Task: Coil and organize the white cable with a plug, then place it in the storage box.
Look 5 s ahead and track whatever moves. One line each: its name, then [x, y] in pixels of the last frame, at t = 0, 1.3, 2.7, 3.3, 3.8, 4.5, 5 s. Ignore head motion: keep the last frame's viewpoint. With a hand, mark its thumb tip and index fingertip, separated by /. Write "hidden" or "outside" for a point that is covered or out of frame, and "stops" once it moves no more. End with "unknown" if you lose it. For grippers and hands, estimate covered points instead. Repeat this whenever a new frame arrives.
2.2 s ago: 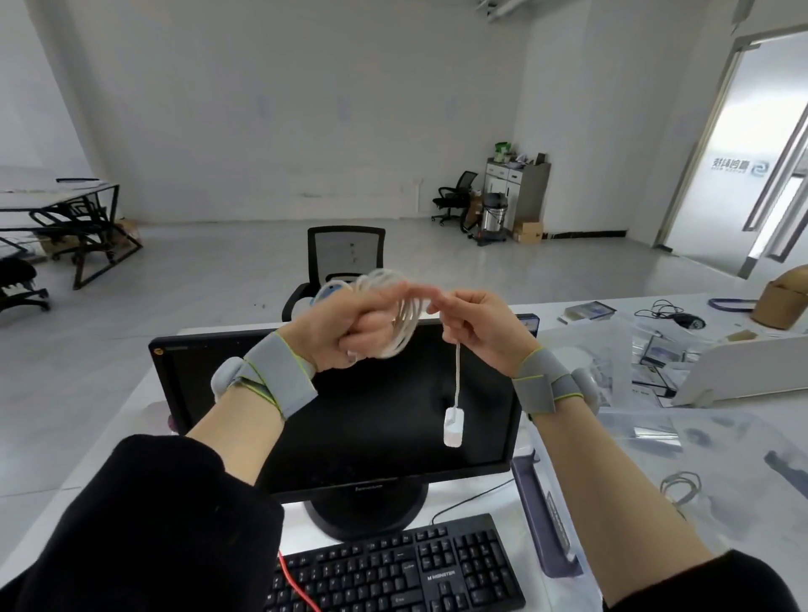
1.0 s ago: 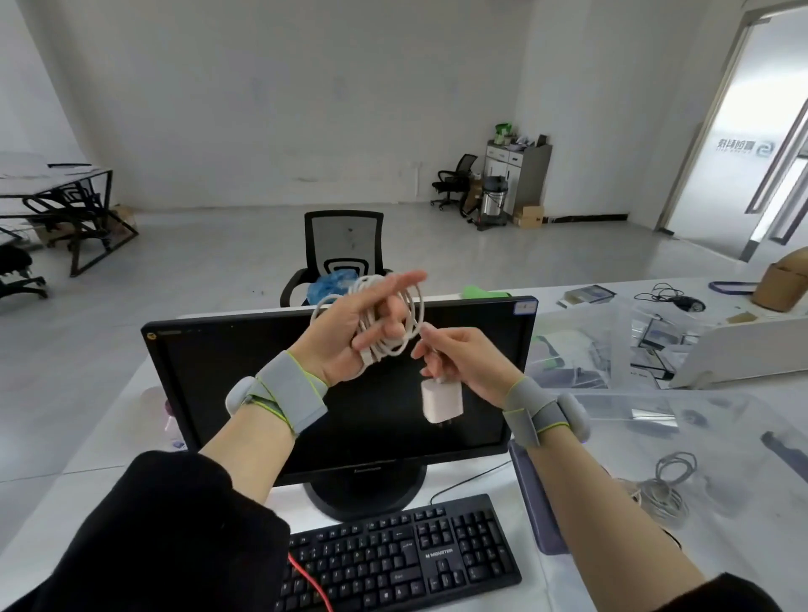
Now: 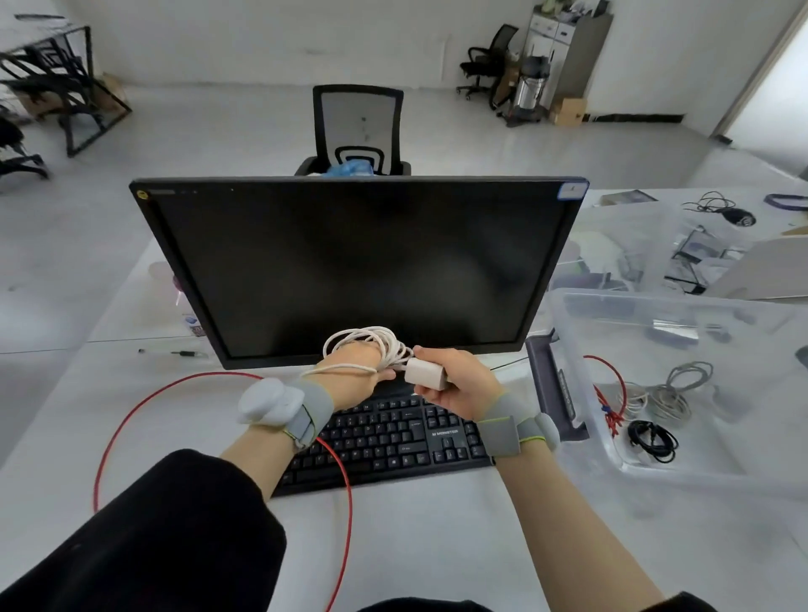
white cable: [369, 346] [374, 400] [381, 381] [380, 400] [395, 401] [417, 389] [436, 390]
white plug adapter: [424, 374] [433, 420] stops
left hand: [390, 367]/[384, 362] [392, 395]/[401, 404] [372, 333]/[374, 370] [416, 381]/[397, 410] [419, 393]/[413, 411] [390, 373]/[397, 393] [400, 355]/[414, 374]
right hand: [410, 354]/[412, 366] [441, 415]/[448, 408] [409, 341]/[385, 362] [394, 404]/[373, 391] [401, 397]/[395, 399] [431, 380]/[425, 389] [459, 394]/[460, 387]

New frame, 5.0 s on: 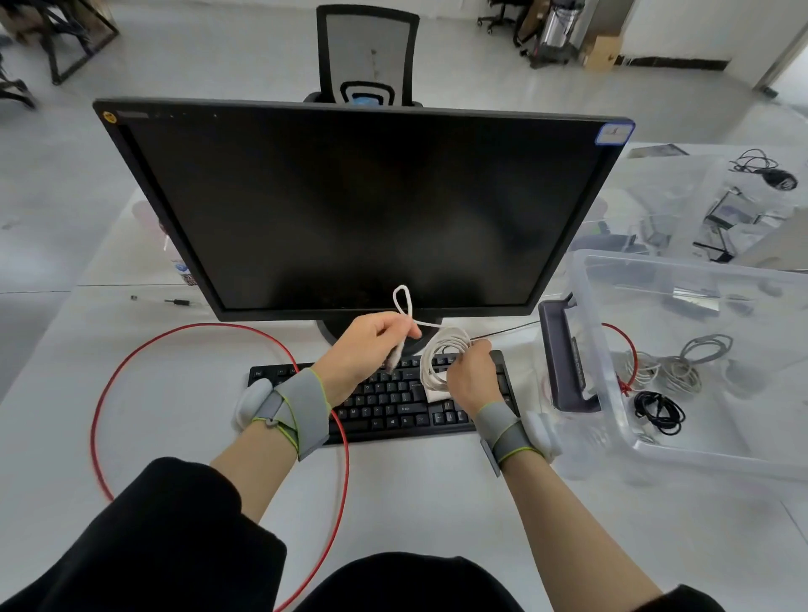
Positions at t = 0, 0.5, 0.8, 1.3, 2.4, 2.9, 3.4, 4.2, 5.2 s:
white cable: [441, 355] [419, 354] [410, 340] [429, 331] [451, 328] [420, 325] [437, 307] [487, 305] [421, 299]
left hand: [404, 317]/[419, 338] [410, 340]/[413, 339] [405, 341]/[393, 326] [370, 302]/[372, 317] [430, 352]/[424, 346] [423, 334]/[413, 335] [430, 296]/[433, 334] [449, 309]/[463, 303] [426, 306]/[412, 290]
right hand: [464, 359]/[465, 352] [438, 351]/[435, 354] [422, 335]/[419, 345] [445, 328]/[445, 333] [472, 333]/[467, 321] [431, 320]/[429, 320] [452, 307]/[448, 313] [503, 317]/[504, 314] [439, 294]/[431, 294]

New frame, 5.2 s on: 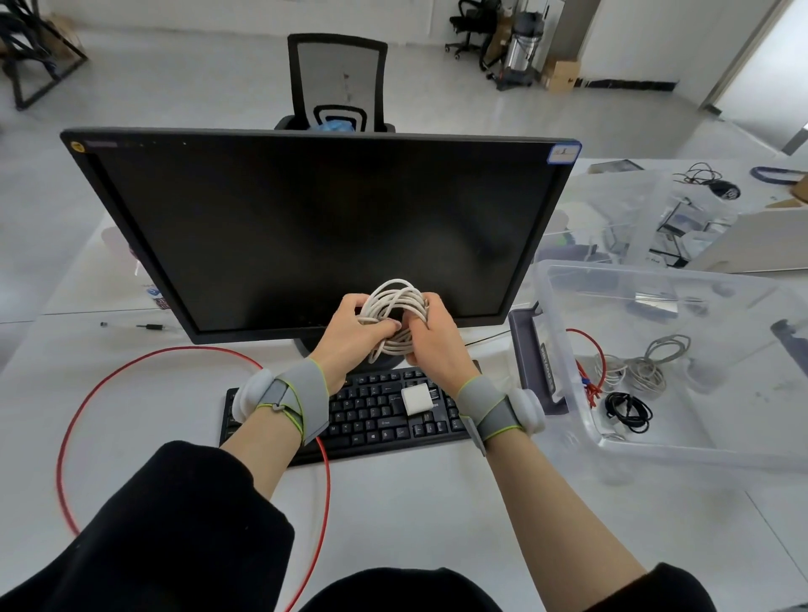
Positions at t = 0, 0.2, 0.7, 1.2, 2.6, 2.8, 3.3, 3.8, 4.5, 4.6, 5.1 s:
white cable: [394, 313] [405, 313] [439, 320] [419, 331] [382, 323] [389, 319] [400, 315] [403, 321] [390, 322] [385, 324] [369, 329]
left hand: [399, 320]/[385, 304] [409, 319]/[408, 325] [397, 310]/[385, 343] [410, 307]/[377, 306] [378, 310]/[365, 331] [387, 307]/[375, 327] [398, 308]/[395, 320] [398, 313]/[397, 322] [390, 300]/[381, 317] [383, 301]/[373, 320] [367, 305]/[361, 326]
right hand: [411, 307]/[403, 307] [424, 308]/[417, 314] [447, 326]/[447, 328] [433, 326]/[431, 332] [404, 312]/[416, 312] [406, 311]/[415, 322] [411, 312]/[431, 305] [409, 320]/[401, 313] [451, 323]/[455, 310] [462, 325]/[472, 315] [389, 316]/[381, 305]

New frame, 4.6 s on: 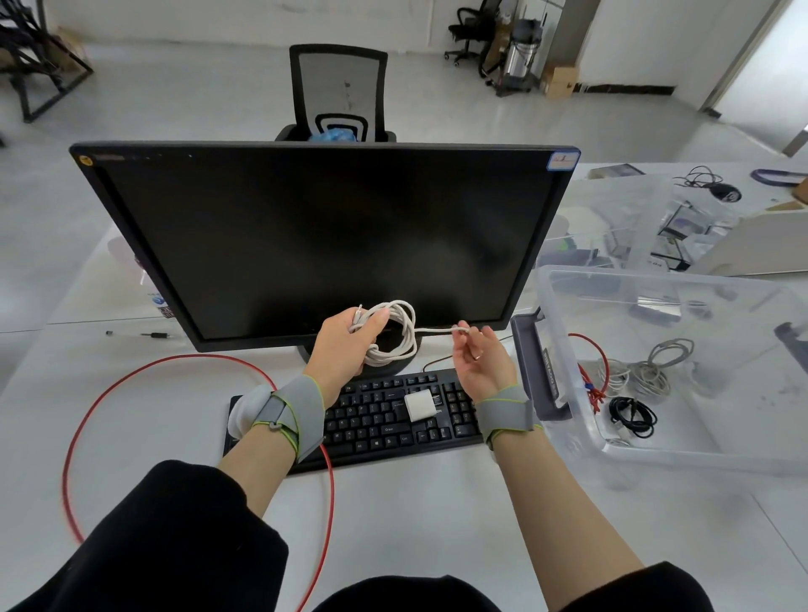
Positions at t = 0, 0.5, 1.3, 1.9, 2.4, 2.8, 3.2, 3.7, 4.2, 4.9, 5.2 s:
white cable: [388, 331] [371, 336] [383, 336] [387, 339] [392, 349] [392, 356] [404, 354] [395, 353] [438, 330] [629, 313] [673, 390]
left hand: [385, 308]/[375, 328] [369, 312]/[363, 333] [381, 315]/[376, 335] [382, 319]/[377, 339] [389, 328]/[381, 345] [390, 333]/[382, 350] [412, 335]/[401, 348] [385, 339]/[376, 345] [411, 310]/[407, 293] [615, 303]/[609, 296] [665, 392]/[652, 388]
right hand: [464, 331]/[474, 321] [391, 323]/[383, 312] [385, 337]/[393, 339] [399, 334]/[390, 314] [405, 327]/[410, 340] [392, 345]/[415, 345] [417, 352]/[411, 343] [411, 340]/[421, 332] [445, 322]/[445, 326] [619, 306]/[616, 307] [657, 386]/[658, 384]

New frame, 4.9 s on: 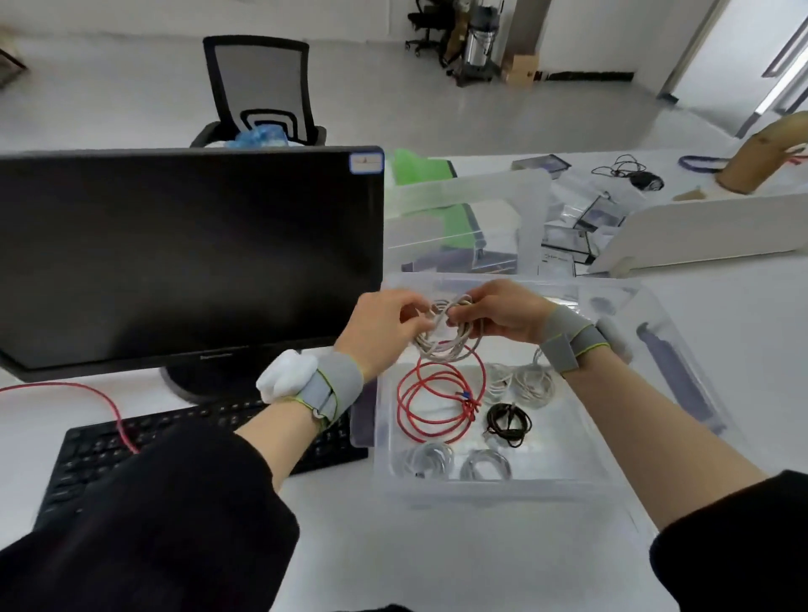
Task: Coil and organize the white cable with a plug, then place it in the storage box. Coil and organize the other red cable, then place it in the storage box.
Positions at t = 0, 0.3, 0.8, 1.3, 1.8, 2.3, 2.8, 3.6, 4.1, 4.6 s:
white cable: [446, 328] [521, 402] [548, 465] [543, 456] stops
white plug adapter: [277, 427] [277, 427] [277, 427] [277, 427] [277, 427] [277, 427] [272, 432] [447, 308] hidden hidden
left hand: [429, 317]/[429, 309] [513, 405]/[504, 400] [521, 467]/[510, 468] [518, 461]/[503, 456] [465, 338]/[466, 346] [253, 399]/[263, 393] [220, 452]/[238, 407] [403, 295]/[407, 294] [449, 318]/[459, 267] [443, 328]/[459, 269]
right hand: [451, 318]/[447, 320] [517, 395]/[517, 394] [543, 457]/[545, 454] [542, 436]/[543, 436] [481, 353]/[481, 370] [297, 351]/[302, 354] [280, 430]/[273, 414] [437, 299]/[440, 308] [555, 421]/[565, 426] [549, 405]/[558, 401]

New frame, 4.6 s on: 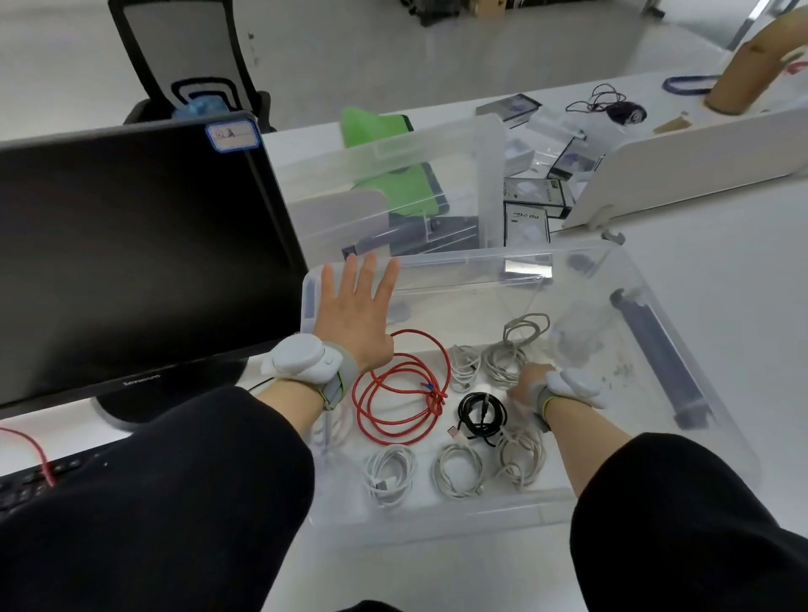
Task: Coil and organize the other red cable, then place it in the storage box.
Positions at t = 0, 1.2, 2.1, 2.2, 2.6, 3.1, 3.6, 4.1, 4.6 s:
red cable: [35, 444] [76, 450] [180, 411] [177, 411] [123, 396] [59, 408] [64, 427] [85, 418] [91, 406]
left hand: [384, 322]/[393, 251] [5, 571]/[37, 543] [51, 611]/[65, 593] [76, 586]/[79, 580] [21, 474]/[17, 486] outside/[23, 460] outside outside outside
right hand: [521, 387]/[531, 380] [83, 565]/[126, 540] [210, 474]/[231, 471] [201, 471]/[223, 463] [142, 427]/[165, 401] [87, 432]/[87, 441] [57, 501]/[34, 520] [49, 541]/[21, 571] [12, 552]/outside

